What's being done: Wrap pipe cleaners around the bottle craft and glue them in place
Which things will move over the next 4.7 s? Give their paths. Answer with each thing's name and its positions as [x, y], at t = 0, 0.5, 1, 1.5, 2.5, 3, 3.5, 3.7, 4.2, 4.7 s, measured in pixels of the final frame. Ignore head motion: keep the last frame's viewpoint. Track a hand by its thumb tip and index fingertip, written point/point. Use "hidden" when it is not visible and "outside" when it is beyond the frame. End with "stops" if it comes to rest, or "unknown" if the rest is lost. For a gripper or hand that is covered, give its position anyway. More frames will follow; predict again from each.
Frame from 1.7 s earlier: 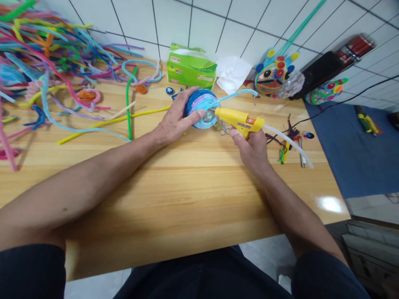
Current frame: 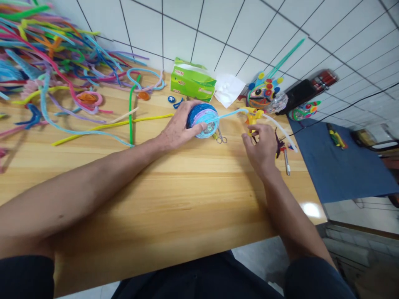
light blue pipe cleaner: [231, 113] [215, 121] [217, 122] stops
right hand: [241, 131]/[246, 127] [218, 122]/[213, 122] [216, 122]/[209, 123] [217, 123]/[210, 124] [218, 125]/[211, 124] [217, 125]/[210, 125] [218, 125]/[210, 124] [217, 127]/[209, 126] [219, 127]/[210, 126] [219, 126]/[210, 122]

